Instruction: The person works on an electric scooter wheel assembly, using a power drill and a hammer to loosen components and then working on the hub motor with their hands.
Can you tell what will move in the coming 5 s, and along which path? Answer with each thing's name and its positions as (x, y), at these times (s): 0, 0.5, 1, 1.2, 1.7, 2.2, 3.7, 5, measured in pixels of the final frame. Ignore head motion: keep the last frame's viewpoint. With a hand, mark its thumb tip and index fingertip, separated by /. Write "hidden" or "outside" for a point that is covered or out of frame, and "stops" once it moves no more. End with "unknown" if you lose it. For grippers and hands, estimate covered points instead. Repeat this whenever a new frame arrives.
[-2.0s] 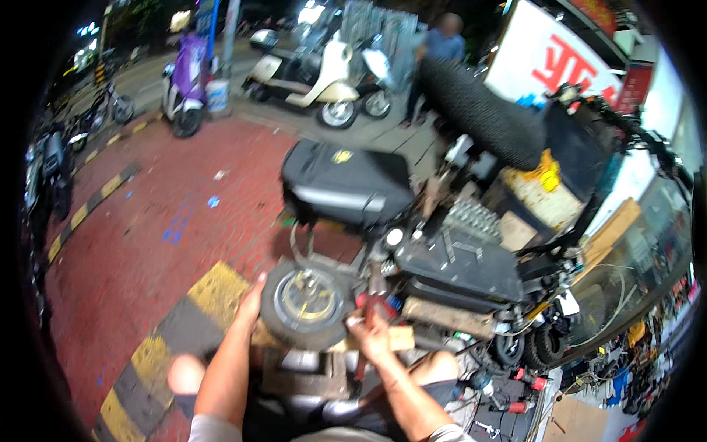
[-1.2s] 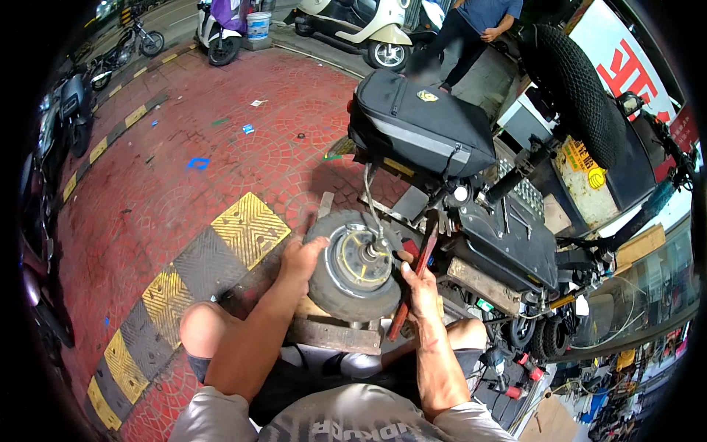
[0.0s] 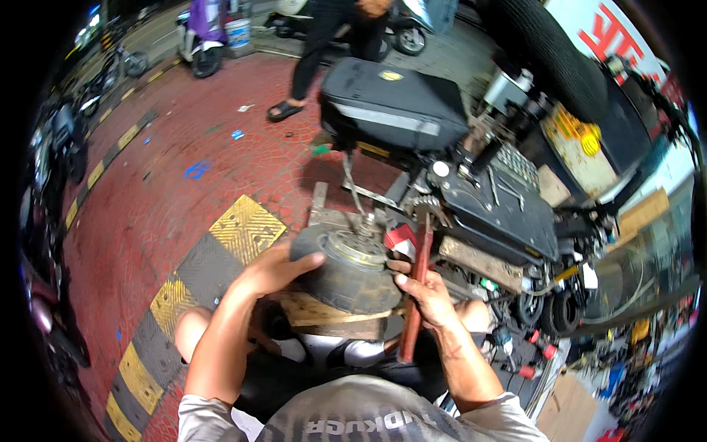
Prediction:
scooter wheel with hub motor: (346, 266) (357, 264) (344, 253) (331, 231) (336, 230) (341, 223) stops
red-handled claw hammer: (416, 287) (430, 303) (404, 292) (437, 287) (559, 384) (594, 303) (411, 301) hidden
wooden plank: (337, 311) (363, 304) (365, 286) (399, 276) (586, 356) (599, 255) (555, 283) (555, 283)
left hand: (321, 258)/(306, 240) (317, 263)/(301, 230) (305, 234)/(297, 220) (291, 205)/(289, 218) (309, 178)/(305, 183) (327, 169)/(311, 183) (340, 166)/(325, 180) (336, 243)/(344, 265)
right hand: (397, 278)/(390, 266) (405, 314)/(412, 293) (398, 300)/(410, 286) (445, 296)/(458, 282) (571, 373)/(566, 370) (594, 292)/(588, 292) (420, 314)/(426, 294) (401, 254)/(419, 222)

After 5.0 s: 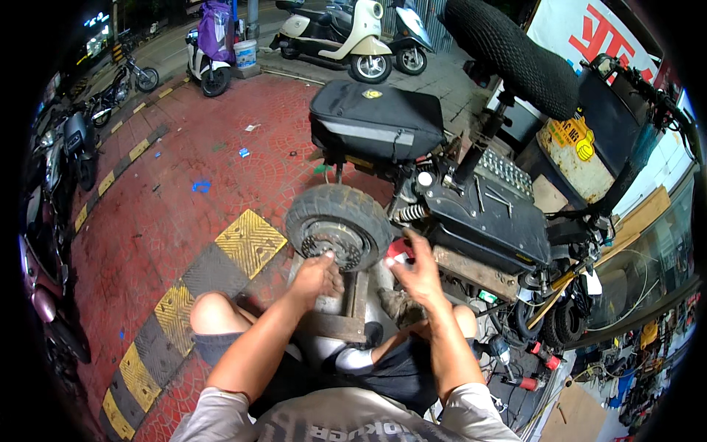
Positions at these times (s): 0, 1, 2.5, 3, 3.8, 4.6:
scooter wheel with hub motor: (337, 228) (328, 237) (326, 244) (346, 248) stops
left hand: (329, 250)/(336, 272) (338, 252)/(336, 272) (324, 285)/(310, 304) (343, 206)/(333, 205) stops
right hand: (389, 261)/(407, 231) (335, 210)/(351, 182) (326, 239)/(350, 206) (401, 250)/(410, 235) (497, 282)/(504, 282) (491, 279)/(499, 275)

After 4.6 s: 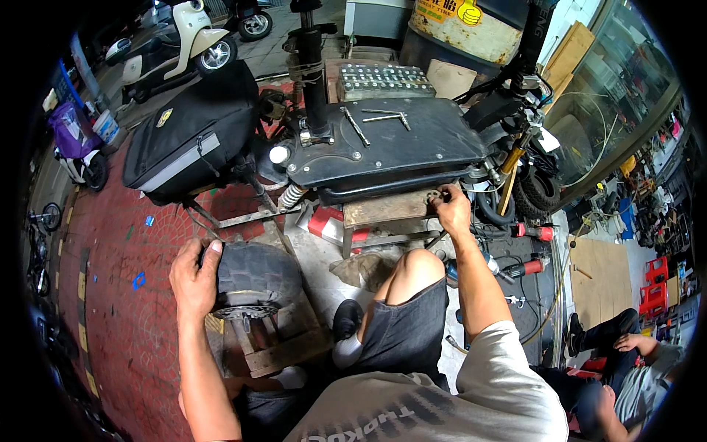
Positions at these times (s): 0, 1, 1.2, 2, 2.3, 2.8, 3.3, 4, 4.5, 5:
scooter wheel with hub motor: (253, 281) (245, 278) (242, 276) (245, 266) (245, 266) (245, 266) (245, 263) (248, 266) (242, 267) (232, 262)
small metal axle nut: (442, 196) (387, 233) (292, 306) hidden hidden hidden hidden (250, 306) (249, 301) (242, 285)
left hand: (215, 246)/(210, 248) (222, 234)/(214, 239) (226, 219)/(219, 228) (230, 212)/(225, 224) (231, 213)/(226, 224) (230, 214)/(226, 224) (231, 209)/(226, 218) (232, 210)/(226, 217) (222, 221)/(214, 213) (221, 254)/(199, 224)
right hand: (432, 199)/(439, 189) (379, 235)/(388, 233) (292, 312)/(297, 305) (250, 321)/(248, 317) (251, 324)/(255, 319) (260, 320)/(261, 316) (254, 309)/(250, 311) (256, 306)/(246, 302) (259, 304)/(244, 302) (249, 284)/(240, 278)

